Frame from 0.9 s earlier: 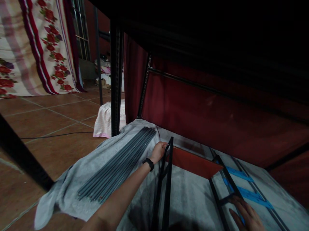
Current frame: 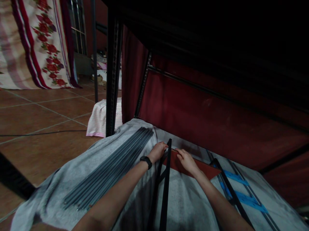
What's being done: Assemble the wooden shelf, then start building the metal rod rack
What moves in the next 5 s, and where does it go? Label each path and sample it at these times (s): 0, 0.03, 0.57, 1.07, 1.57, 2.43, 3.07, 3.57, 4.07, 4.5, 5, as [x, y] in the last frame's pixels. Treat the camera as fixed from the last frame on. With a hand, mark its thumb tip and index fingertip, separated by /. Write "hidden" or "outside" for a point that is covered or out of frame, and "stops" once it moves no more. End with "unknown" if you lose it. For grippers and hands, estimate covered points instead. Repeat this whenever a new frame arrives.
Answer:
right hand: [178, 155]/[175, 149] [178, 155]/[174, 150] [173, 151]/[169, 148] stops

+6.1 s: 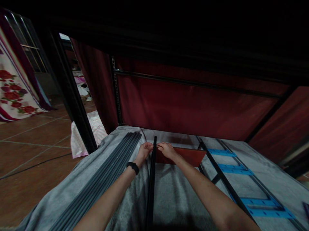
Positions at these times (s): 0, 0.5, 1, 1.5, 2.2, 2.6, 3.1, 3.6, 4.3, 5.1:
left hand: [156, 145]/[152, 147] [156, 144]/[152, 147] [156, 145]/[152, 147] [155, 146]/[152, 147] [155, 145]/[152, 148] [155, 145]/[153, 148] [156, 145]/[153, 148] [156, 145]/[152, 148] [156, 144]/[152, 148] [149, 164]/[153, 162]

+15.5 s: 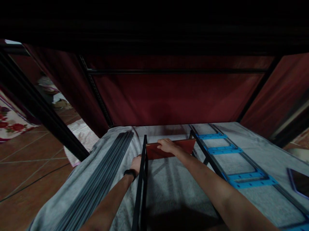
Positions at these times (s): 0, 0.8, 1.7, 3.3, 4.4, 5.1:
left hand: [144, 159]/[146, 161] [144, 160]/[146, 160] [145, 160]/[146, 160] [145, 159]/[147, 162] [139, 146]/[141, 149] [147, 144]/[147, 143]
right hand: [157, 147]/[157, 146] [158, 147]/[157, 146] [158, 147]/[158, 147] [158, 148]/[158, 146] [172, 138]/[169, 133] [195, 139]/[194, 137]

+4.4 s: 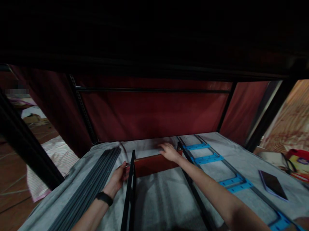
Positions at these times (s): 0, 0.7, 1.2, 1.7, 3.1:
wooden shelf with black metal side frames: [157, 165] [159, 164] [159, 166] [169, 160] [171, 178]
left hand: [127, 163]/[129, 166] [136, 159]/[135, 159] [135, 159]/[135, 158] [133, 127]/[133, 127] [114, 201]/[116, 177]
right hand: [161, 152]/[158, 146] [183, 151]/[182, 149] [183, 153]/[183, 150] [197, 129]/[197, 127] [237, 168]/[229, 159]

